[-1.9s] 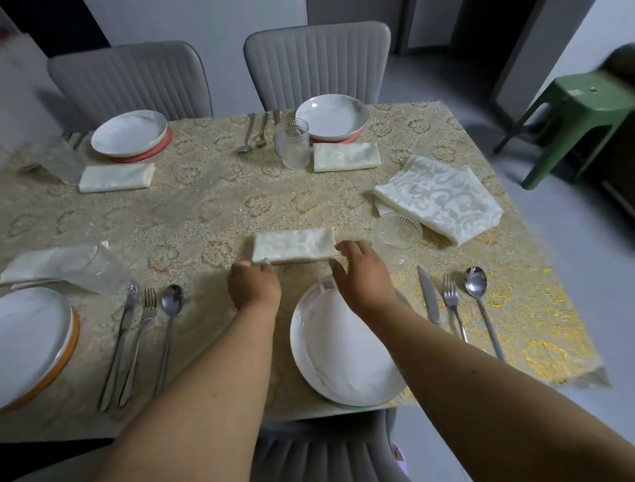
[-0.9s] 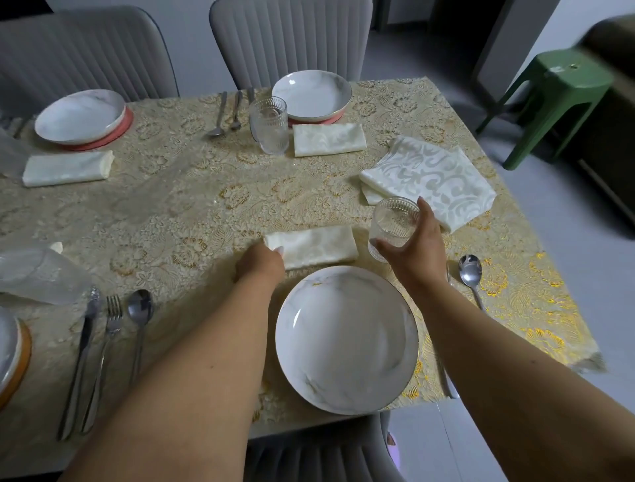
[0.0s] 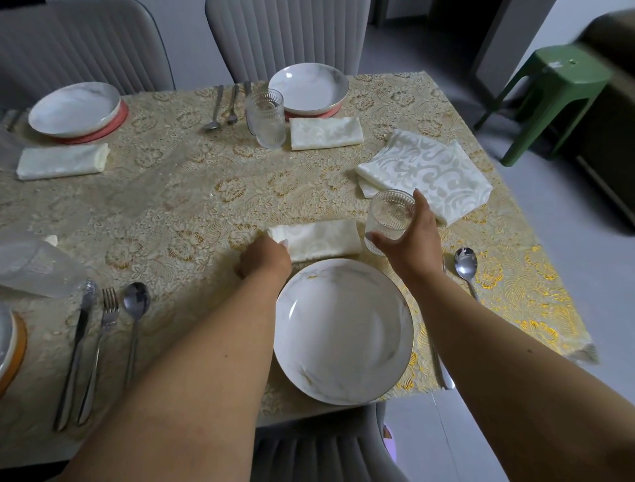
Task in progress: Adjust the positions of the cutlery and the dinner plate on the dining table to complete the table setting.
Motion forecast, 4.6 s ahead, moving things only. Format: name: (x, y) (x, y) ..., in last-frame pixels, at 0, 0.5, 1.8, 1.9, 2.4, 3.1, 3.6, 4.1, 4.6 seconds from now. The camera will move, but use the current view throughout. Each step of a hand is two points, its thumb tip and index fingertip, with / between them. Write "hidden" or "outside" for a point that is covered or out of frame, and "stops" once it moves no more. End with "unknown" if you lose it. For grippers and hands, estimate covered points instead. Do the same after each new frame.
silver table knife: (75, 351) (75, 351) (75, 351) (75, 351) (75, 351) (63, 340) (68, 340) (60, 345) (60, 354)
silver spoon: (134, 326) (134, 326) (134, 326) (134, 326) (134, 326) (151, 337) (147, 340) stops
left hand: (282, 239)/(266, 247) (272, 239)/(244, 244) outside outside outside (76, 362)/(86, 363) (89, 355)/(102, 356) (63, 354)/(72, 348) (76, 362)/(81, 358)
right hand: (369, 232)/(417, 189) (366, 219)/(422, 183) outside/(54, 324) outside/(24, 341) outside/(6, 391) (139, 347)/(141, 349) (145, 348)/(135, 352) (149, 354)/(133, 359) (144, 345)/(134, 351)

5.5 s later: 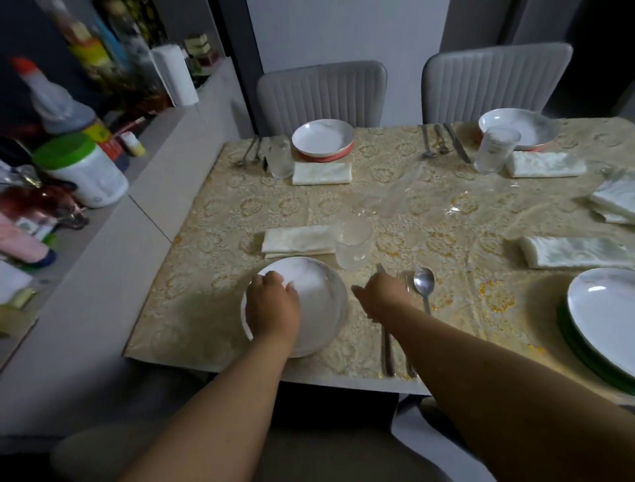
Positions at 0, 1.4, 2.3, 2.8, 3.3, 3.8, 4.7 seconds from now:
folded cream napkin: (299, 241) (299, 241) (299, 241) (301, 240) (304, 250) (305, 251) (314, 254)
left hand: (288, 281)/(278, 278) (260, 298)/(254, 301) (258, 250)/(249, 258) (280, 245)/(266, 249) (279, 251)/(266, 252) (279, 251)/(268, 250) (286, 252)/(275, 251)
right hand: (353, 284)/(368, 295) (352, 319)/(354, 320) (340, 253)/(380, 236) (336, 252)/(370, 222) (341, 250)/(372, 222) (341, 251)/(371, 222) (349, 250)/(379, 221)

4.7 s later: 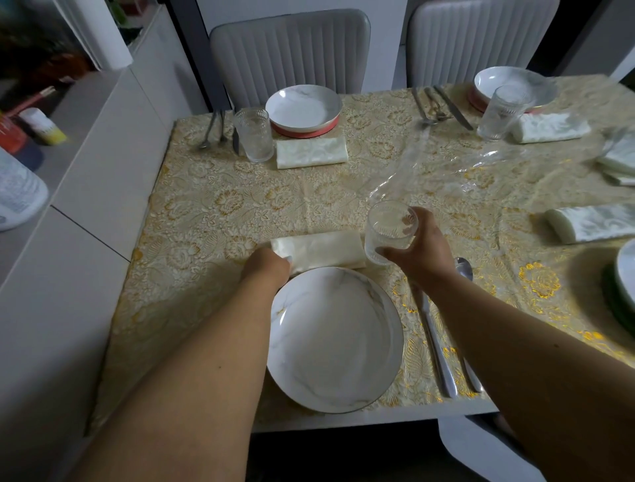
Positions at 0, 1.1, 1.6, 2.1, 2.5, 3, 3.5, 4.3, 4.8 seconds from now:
folded cream napkin: (317, 251) (320, 251) (321, 251) (321, 251) (321, 250) (293, 253) stops
left hand: (290, 257)/(273, 255) (291, 256)/(274, 254) (292, 255)/(275, 252) (287, 250)/(272, 256) (290, 250)/(267, 257) (347, 205)/(336, 209) (549, 233)/(541, 245) (628, 233)/(629, 250) (594, 228)/(563, 239)
right hand: (376, 249)/(408, 209) (381, 249)/(412, 210) (381, 249)/(413, 210) (383, 246)/(418, 204) (382, 247)/(418, 203) (443, 243)/(481, 215) outside outside outside

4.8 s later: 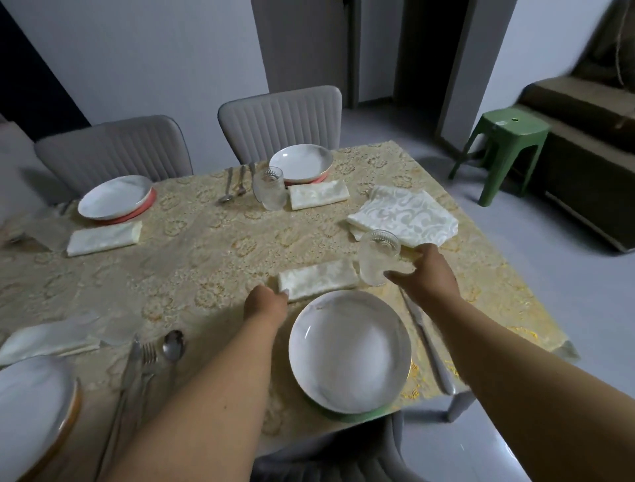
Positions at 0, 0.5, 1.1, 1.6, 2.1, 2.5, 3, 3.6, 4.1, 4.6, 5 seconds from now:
folded cream napkin: (317, 279) (319, 279) (333, 280) stops
left hand: (285, 290)/(274, 301) (292, 286)/(280, 297) (303, 284)/(294, 293) (305, 283)/(296, 293) (306, 283)/(298, 295) (285, 294)/(283, 313) (292, 310)/(293, 318) (300, 290)/(297, 286) (290, 302)/(286, 306) (360, 294)/(360, 298) (486, 249)/(487, 258)
right hand: (385, 271)/(415, 252) (366, 269)/(393, 231) (373, 264)/(398, 232) (375, 264)/(400, 230) (378, 264)/(403, 228) (387, 284)/(402, 282) (386, 297)/(390, 301) (364, 289)/(372, 285) (380, 290)/(390, 301) (420, 279)/(433, 308) (545, 228)/(548, 257)

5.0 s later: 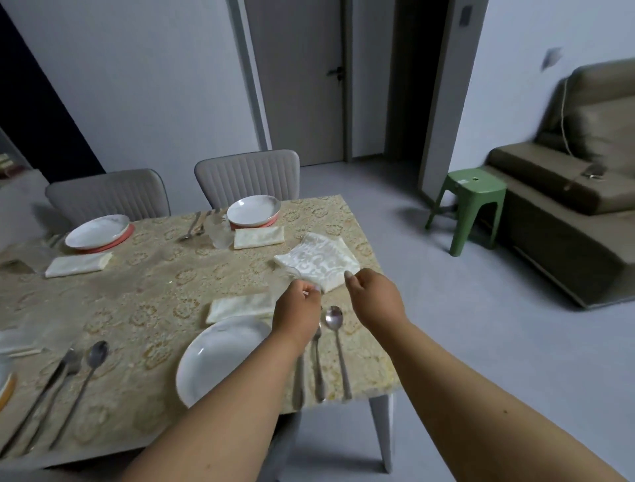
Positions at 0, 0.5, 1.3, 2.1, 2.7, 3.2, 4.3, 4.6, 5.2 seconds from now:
large white patterned cloth napkin: (319, 259) (319, 259) (320, 258) (328, 253) (332, 238) (329, 207) (314, 172) (337, 209) (337, 231)
left hand: (315, 283)/(317, 291) (384, 275)/(382, 280) (333, 264)/(312, 270) (330, 257)/(319, 273) (338, 211)/(325, 214) (322, 190)/(323, 189) (312, 184)/(311, 184) (358, 233)/(355, 232) (332, 253)/(334, 253)
right hand: (349, 269)/(357, 291) (439, 248)/(438, 268) (377, 221)/(383, 237) (343, 222)/(348, 231) (310, 206)/(307, 210) (305, 169)/(304, 171) (309, 147)/(317, 143) (338, 183)/(329, 187) (321, 195)/(316, 199)

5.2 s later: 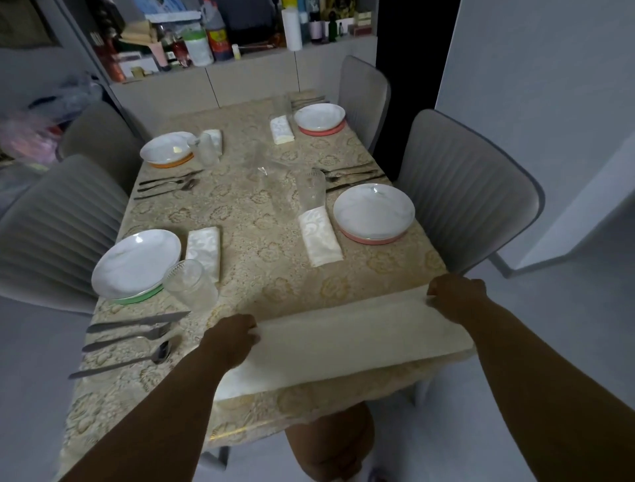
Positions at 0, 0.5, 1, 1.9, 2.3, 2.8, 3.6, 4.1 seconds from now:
large white patterned cloth napkin: (342, 341) (340, 335) (328, 333) (265, 355) (254, 326) (257, 306) (291, 281) (294, 282)
left hand: (257, 334)/(254, 338) (316, 346)/(311, 333) (332, 352)/(328, 330) (232, 374)/(213, 380) (243, 341)/(239, 321) (252, 304)/(259, 304) (273, 271)/(252, 273) (274, 212)/(279, 210)
right hand: (425, 292)/(427, 288) (418, 305)/(441, 295) (413, 323)/(423, 338) (296, 345)/(330, 342) (285, 302)/(295, 296) (250, 300)/(262, 316) (291, 258)/(299, 254) (287, 218)/(290, 221)

